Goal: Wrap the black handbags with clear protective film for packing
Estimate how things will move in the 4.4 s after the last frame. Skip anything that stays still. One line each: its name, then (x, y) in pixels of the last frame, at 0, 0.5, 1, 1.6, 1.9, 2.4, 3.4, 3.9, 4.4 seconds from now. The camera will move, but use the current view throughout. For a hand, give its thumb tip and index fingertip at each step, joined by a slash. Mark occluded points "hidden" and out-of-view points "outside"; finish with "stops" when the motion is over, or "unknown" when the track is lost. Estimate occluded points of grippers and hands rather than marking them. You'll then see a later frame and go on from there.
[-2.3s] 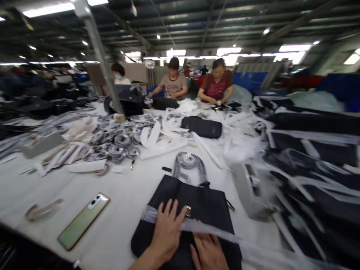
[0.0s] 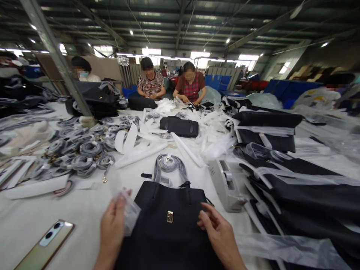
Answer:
black handbag with gold clasp: (168, 229) (168, 210) (163, 211) (166, 206) (168, 200) (172, 193) hidden hidden (169, 194)
long clear protective film strip: (129, 211) (78, 220) stops
left hand: (136, 202)/(138, 195) (125, 209)/(126, 197) (170, 208)/(173, 197) (177, 192)/(174, 191) (177, 173)/(177, 169) (181, 164)/(181, 167) (179, 161)/(179, 164) unknown
right hand: (203, 215)/(202, 208) (166, 179)/(168, 172) (173, 176)/(174, 177) (178, 169)/(180, 167) (183, 159)/(181, 163) (183, 157)/(182, 162) (182, 157)/(182, 166) (183, 157)/(182, 166) (179, 163)/(177, 161)

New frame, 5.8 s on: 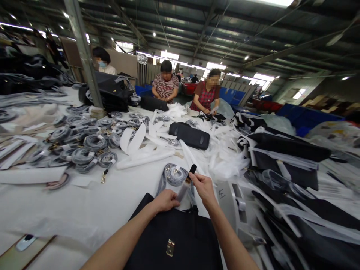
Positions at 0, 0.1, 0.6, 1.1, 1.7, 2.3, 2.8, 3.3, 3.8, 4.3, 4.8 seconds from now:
black handbag with gold clasp: (172, 241) (172, 240) (168, 250) (163, 268) (161, 269) outside outside outside stops
long clear protective film strip: (65, 229) (65, 229) (65, 229) (65, 229) (65, 229) (65, 229) (65, 229) (87, 243) (149, 261) outside outside
left hand: (178, 205)/(176, 207) (178, 206)/(176, 207) (175, 209)/(175, 208) (157, 233)/(164, 230) outside outside outside (112, 227)/(116, 224) (157, 265)/(168, 239) outside/(181, 250) outside/(179, 248)
right hand: (190, 173)/(193, 184) (191, 173)/(194, 184) (191, 187)/(193, 198) (173, 266)/(162, 256) outside/(179, 256) outside/(168, 258) outside/(164, 254) outside/(155, 267) outside outside outside

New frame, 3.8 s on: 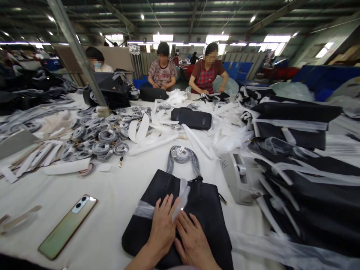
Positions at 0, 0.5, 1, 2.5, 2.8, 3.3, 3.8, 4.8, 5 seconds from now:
long clear protective film strip: (166, 213) (223, 234) (232, 238) (228, 238) (227, 238) (229, 241) (220, 239) (195, 223) (188, 221)
left hand: (173, 216)/(179, 199) (181, 221)/(190, 205) (185, 224)/(189, 204) (183, 231)/(196, 218) (213, 264)/(222, 239) outside/(229, 242) outside/(230, 245) (201, 247)/(211, 254) (191, 233)/(192, 221)
right hand: (179, 237)/(173, 220) (198, 243)/(195, 231) (218, 226)/(220, 242) (223, 231)/(222, 238) (224, 232)/(221, 236) (264, 254)/(261, 263) (251, 247)/(257, 255) (204, 217)/(203, 232) (198, 218)/(198, 230)

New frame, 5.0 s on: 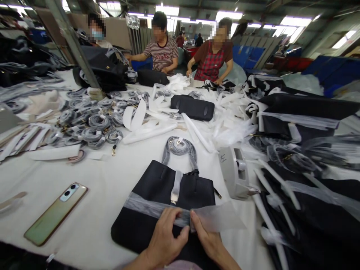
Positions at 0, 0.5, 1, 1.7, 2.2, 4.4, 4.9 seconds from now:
long clear protective film strip: (181, 216) (170, 213) (169, 216) (165, 212) (168, 211) hidden hidden
left hand: (183, 228)/(185, 216) (179, 219)/(165, 193) (148, 201)/(147, 188) (143, 200)/(148, 189) (156, 239)/(157, 213) unknown
right hand: (192, 213)/(190, 224) (188, 234)/(177, 215) (185, 232)/(176, 213) (168, 215)/(161, 211) (158, 213)/(148, 202) (267, 214)/(264, 216) (255, 208)/(251, 216)

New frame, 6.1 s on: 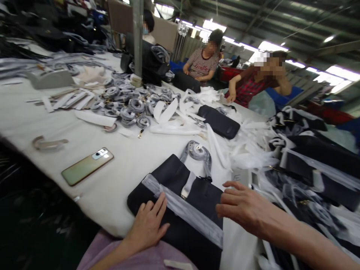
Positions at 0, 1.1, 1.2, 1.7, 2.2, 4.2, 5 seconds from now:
long clear protective film strip: (181, 208) (176, 210) (176, 210) (171, 210) (169, 208) (174, 206) (171, 206)
left hand: (162, 220)/(166, 199) (160, 216)/(157, 195) (158, 214)/(157, 195) (156, 210)/(156, 194) (154, 209)/(155, 193) (176, 212)/(169, 192) (174, 214)/(169, 195)
right hand: (219, 208)/(220, 217) (177, 199)/(182, 203) (180, 200)/(186, 205) (158, 189)/(163, 190) (151, 188)/(155, 187) (148, 186)/(149, 188) (151, 186)/(157, 194)

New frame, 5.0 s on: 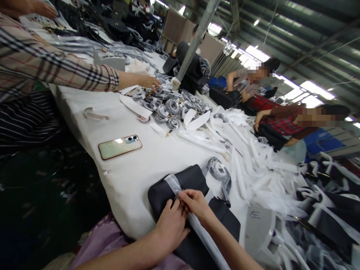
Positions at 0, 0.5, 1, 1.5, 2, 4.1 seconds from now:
black handbag with gold clasp: (195, 212) (195, 212) (195, 212) (195, 212) (195, 212) (203, 200)
long clear protective film strip: (192, 219) (192, 218) (187, 205) (189, 206) (188, 207) (186, 196)
left hand: (191, 228)/(188, 206) (188, 234)/(191, 212) (183, 192)/(187, 190) (186, 189)/(184, 192) (187, 184)/(184, 190) unknown
right hand: (179, 191)/(181, 201) (177, 189)/(178, 200) (178, 189)/(181, 202) (180, 192)/(181, 203) (182, 192)/(181, 204) (186, 191)/(187, 183)

